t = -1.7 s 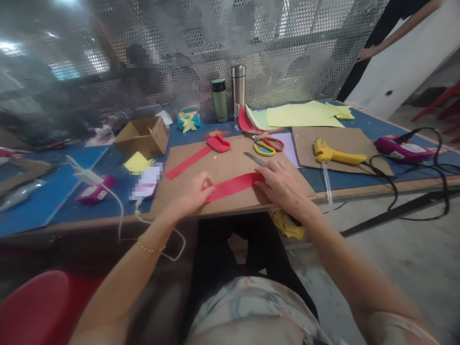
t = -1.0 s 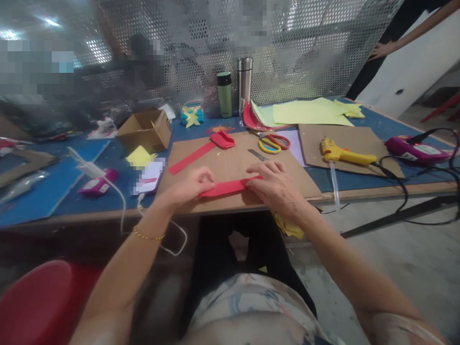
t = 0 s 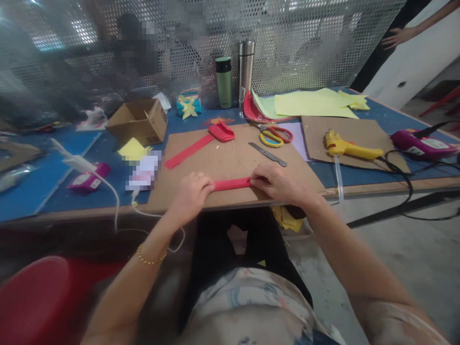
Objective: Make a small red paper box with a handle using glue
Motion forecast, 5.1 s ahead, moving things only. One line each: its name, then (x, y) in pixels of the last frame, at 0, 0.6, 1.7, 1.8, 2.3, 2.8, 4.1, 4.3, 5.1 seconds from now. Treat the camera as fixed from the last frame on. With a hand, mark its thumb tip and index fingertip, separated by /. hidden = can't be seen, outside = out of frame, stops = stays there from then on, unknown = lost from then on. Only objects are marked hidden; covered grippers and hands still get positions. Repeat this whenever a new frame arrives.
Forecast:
red paper strip: (231, 184) (230, 183) (236, 182) (237, 181) (239, 180) (228, 183) (225, 185) (224, 185) (235, 181)
left hand: (213, 184)/(212, 193) (210, 184)/(207, 190) (209, 183)/(217, 179) (212, 184)/(231, 176) (219, 186)/(237, 185) (205, 191)/(222, 185) (196, 186)/(192, 194) (197, 186)/(197, 186) (229, 209)/(226, 184)
right hand: (251, 181)/(254, 187) (252, 180)/(257, 183) (263, 172)/(267, 177) (263, 172)/(266, 176) (270, 176)/(261, 171) (228, 206)/(228, 184) (229, 207)/(224, 187) (229, 206)/(224, 186) (261, 198)/(267, 177)

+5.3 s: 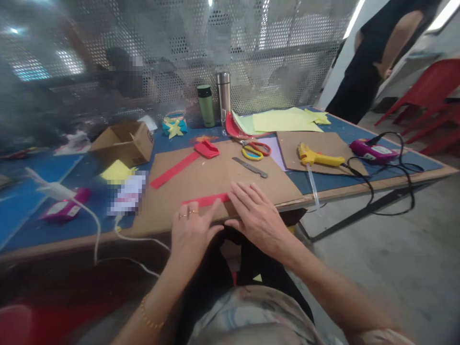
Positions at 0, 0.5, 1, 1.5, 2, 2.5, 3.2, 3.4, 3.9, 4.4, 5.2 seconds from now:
left hand: (217, 223)/(217, 201) (201, 205)/(201, 207) (199, 200)/(199, 206) (200, 195)/(199, 199) (200, 196)/(199, 200) (196, 195)/(199, 200) (205, 203)/(224, 192) (207, 203)/(222, 193) (203, 202)/(223, 191) (204, 207)/(217, 194) (194, 205)/(198, 188)
right hand: (229, 219)/(229, 194) (235, 204)/(237, 210) (236, 197)/(240, 203) (236, 187)/(236, 191) (236, 189)/(236, 191) (240, 187)/(240, 192) (246, 184)/(240, 189) (228, 209)/(226, 193) (242, 210)/(243, 190) (219, 224)/(220, 194) (221, 224)/(221, 195)

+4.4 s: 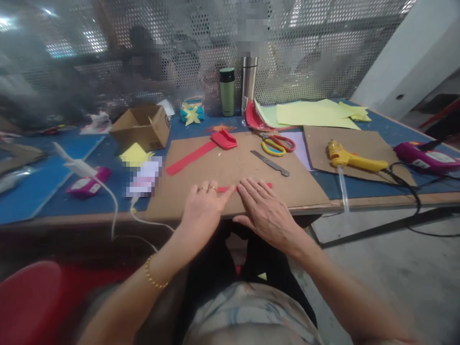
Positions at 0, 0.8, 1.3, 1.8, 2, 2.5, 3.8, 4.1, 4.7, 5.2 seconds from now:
red paper strip: (230, 189) (228, 189) (238, 188) (234, 188) (235, 187) (230, 188) (249, 178) (238, 175) (235, 176) (234, 178)
yellow hot glue gun: (349, 158) (349, 158) (349, 158) (349, 158) (349, 158) (349, 158) (349, 158) (351, 154) (344, 154) (345, 145)
left hand: (217, 198)/(230, 186) (208, 195)/(212, 178) (244, 220)/(235, 188) (234, 218)/(236, 187) (233, 217)/(236, 187) (218, 219)/(213, 189) (229, 176)/(234, 182) (230, 181)/(229, 177) (226, 178)/(228, 181) (225, 179)/(227, 182)
right hand: (231, 217)/(234, 187) (233, 217)/(235, 188) (245, 212)/(247, 187) (238, 218)/(237, 185) (236, 215)/(234, 186) (237, 215)/(235, 187) (280, 172)/(275, 175) (355, 154)/(349, 150) (340, 161)/(350, 159) (338, 150)/(334, 160)

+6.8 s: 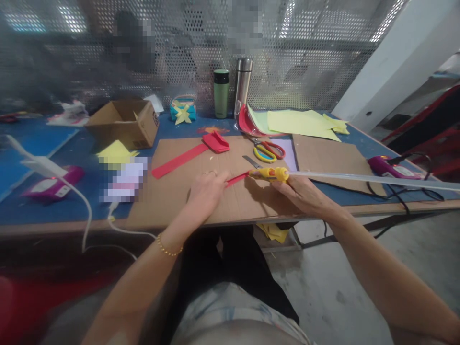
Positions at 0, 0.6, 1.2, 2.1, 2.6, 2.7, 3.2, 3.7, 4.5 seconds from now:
red paper strip: (229, 182) (229, 182) (229, 182) (222, 186) stops
yellow hot glue gun: (276, 174) (277, 176) (279, 171) (264, 182) (250, 186) (248, 187) (237, 194) (227, 199) (220, 202)
left hand: (225, 182)/(223, 185) (225, 182)/(224, 185) (224, 182)/(223, 186) (199, 194)/(200, 196) (195, 197)/(198, 198) (193, 197)/(197, 199) (188, 200)/(191, 204) stops
right hand: (269, 180)/(283, 195) (271, 181)/(278, 196) (273, 177)/(288, 192) (258, 187)/(272, 200) (245, 192)/(258, 206) (243, 194)/(258, 207) (233, 200)/(243, 212) (223, 205)/(233, 217) (216, 211)/(232, 221)

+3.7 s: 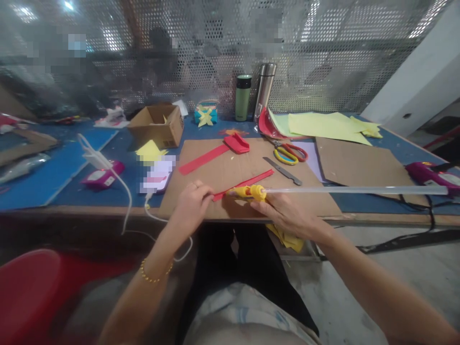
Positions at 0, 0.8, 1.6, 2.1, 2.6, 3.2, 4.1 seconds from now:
yellow hot glue gun: (253, 193) (247, 195) (252, 193) (290, 185) (383, 154) (360, 170) (367, 172)
left hand: (210, 194)/(213, 199) (209, 193)/(214, 198) (209, 198)/(220, 196) (215, 197)/(216, 201) (216, 191)/(230, 185) (218, 194)/(228, 191) (217, 195)/(241, 188)
right hand: (247, 200)/(255, 213) (241, 204)/(253, 217) (246, 200)/(255, 215) (283, 192)/(291, 211) (366, 160)/(356, 182) (361, 171)/(364, 162) (261, 184)/(253, 190)

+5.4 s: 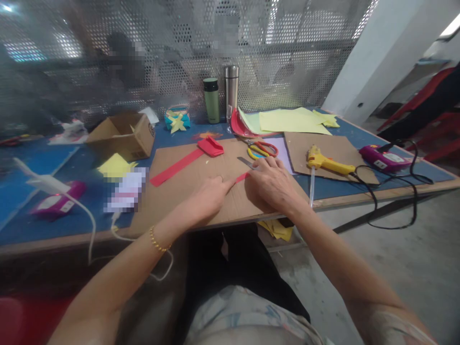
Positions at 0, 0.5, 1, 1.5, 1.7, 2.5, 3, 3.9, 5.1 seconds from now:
red paper strip: (234, 182) (234, 181) (225, 186) (223, 182) (215, 184) (248, 169) (256, 169) (255, 194) (262, 194)
small red paper box: (211, 147) (211, 147) (211, 147) (211, 147) (211, 147) (211, 147) (213, 147) (202, 191) (197, 192)
left hand: (226, 188)/(237, 182) (229, 187)/(242, 177) (205, 181)/(208, 187) (210, 195)/(205, 197) (213, 193)/(209, 195) (200, 158)/(203, 156) (207, 153)/(216, 148) (199, 201)/(207, 182) (257, 222)/(245, 193)
right hand: (255, 175)/(249, 180) (255, 177)/(248, 181) (257, 176)/(254, 181) (249, 175)/(240, 175) (227, 186)/(217, 189) (227, 168)/(223, 172) (233, 166)/(230, 168) (242, 181)/(243, 186) (321, 168)/(329, 167)

